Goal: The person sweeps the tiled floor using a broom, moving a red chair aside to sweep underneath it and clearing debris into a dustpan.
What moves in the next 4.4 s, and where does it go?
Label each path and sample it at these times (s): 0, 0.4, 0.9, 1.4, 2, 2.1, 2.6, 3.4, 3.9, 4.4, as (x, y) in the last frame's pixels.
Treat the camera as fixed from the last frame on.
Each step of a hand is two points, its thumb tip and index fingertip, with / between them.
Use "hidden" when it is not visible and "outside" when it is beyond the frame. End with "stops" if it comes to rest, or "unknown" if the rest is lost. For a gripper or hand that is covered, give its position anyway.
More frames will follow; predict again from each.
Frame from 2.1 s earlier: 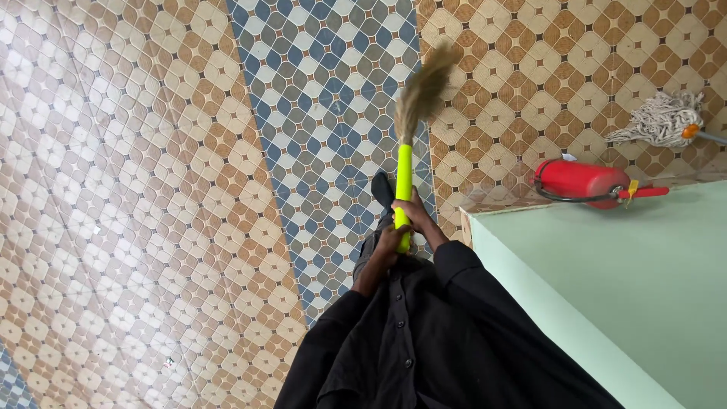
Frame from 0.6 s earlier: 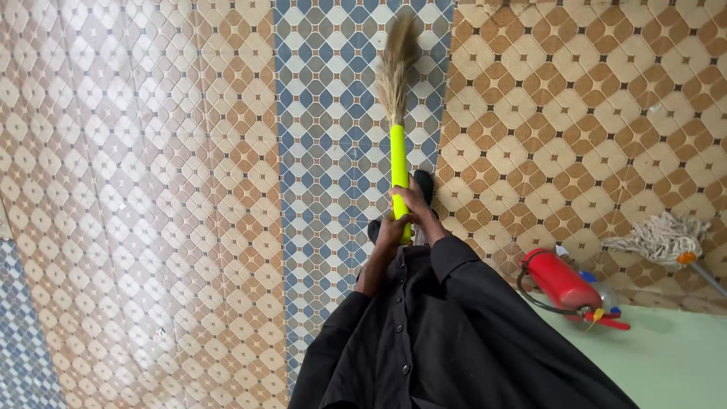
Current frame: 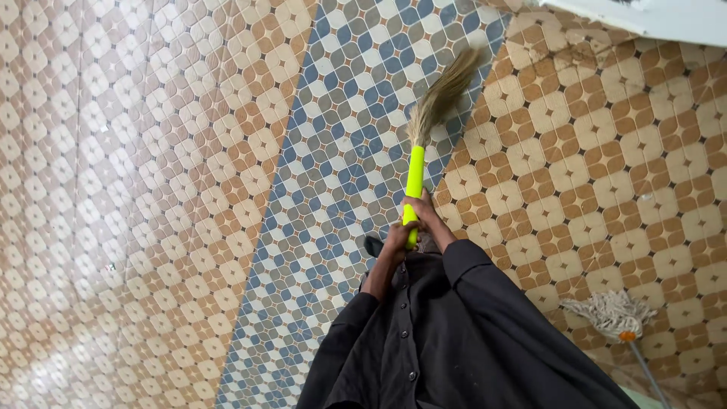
grass broom with neon yellow handle: (418, 151) (400, 105) (462, 111) (509, 128) (520, 152) (523, 145) (522, 61) (468, 138) (444, 165) (396, 127)
left hand: (417, 223)/(418, 225) (416, 201)/(416, 193) (413, 223)/(411, 214) (454, 225)/(451, 215) (584, 165)/(577, 166) (590, 165)/(579, 166) (608, 167)/(593, 170) (541, 119)/(537, 119) (488, 124)/(482, 134) (465, 104)/(452, 113)
right hand: (400, 197)/(408, 186) (410, 165)/(412, 151) (502, 185)/(507, 153) (589, 198)/(585, 164) (615, 112)/(590, 102) (604, 111)/(574, 105) (595, 53)/(577, 36) (572, 112)/(527, 98) (517, 141)/(500, 135) (485, 125)/(464, 110)

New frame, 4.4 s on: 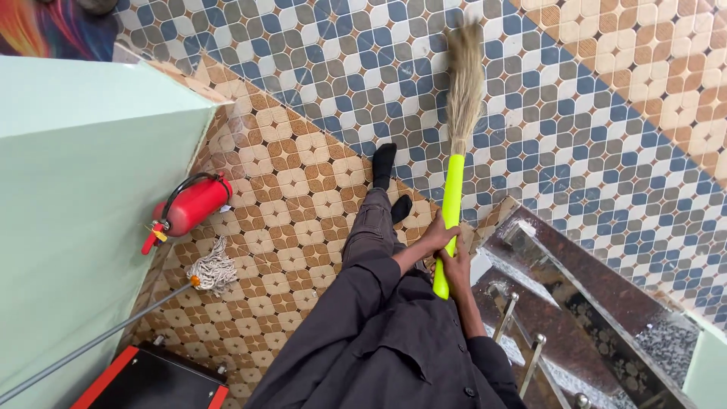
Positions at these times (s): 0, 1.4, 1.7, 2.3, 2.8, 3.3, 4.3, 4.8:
grass broom with neon yellow handle: (457, 159) (448, 87) (351, 62) (429, 19) outside outside outside outside
left hand: (459, 230)/(450, 212) (456, 170)/(444, 151) (399, 136)/(385, 135) (458, 85)/(445, 85) (488, 59)/(468, 58) outside/(378, 2) outside outside
right hand: (440, 250)/(455, 230) (428, 194)/(440, 180) (384, 163)/(392, 138) (437, 106)/(438, 101) (465, 70)/(469, 62) (372, 15)/(370, 8) outside outside

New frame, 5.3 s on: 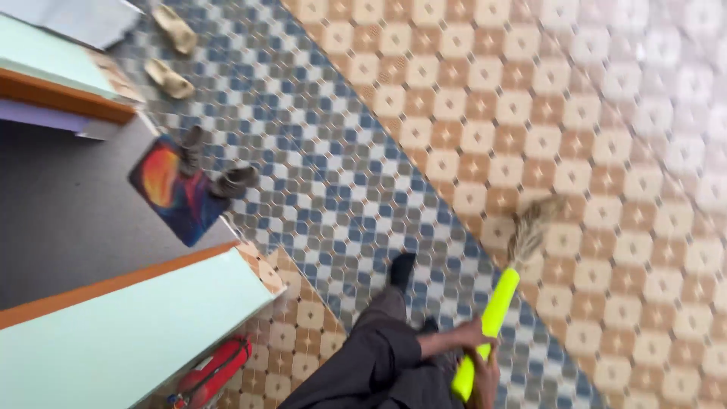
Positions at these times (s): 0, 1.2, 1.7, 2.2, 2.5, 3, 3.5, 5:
grass broom with neon yellow handle: (509, 278) (519, 193) (435, 138) (426, 127) (505, 126) (420, 59) (405, 45) outside
left hand: (505, 342)/(493, 318) (521, 253)/(515, 250) (471, 210)/(456, 208) (463, 170)/(442, 169) (521, 181)/(498, 176) (451, 134)/(437, 131) (434, 89)/(421, 92) outside/(421, 13)
right hand: (467, 349)/(472, 336) (493, 256)/(499, 251) (457, 230)/(462, 212) (445, 188)/(447, 180) (492, 186)/(494, 181) (431, 146)/(442, 125) (410, 101)/(416, 100) (406, 7)/(410, 10)

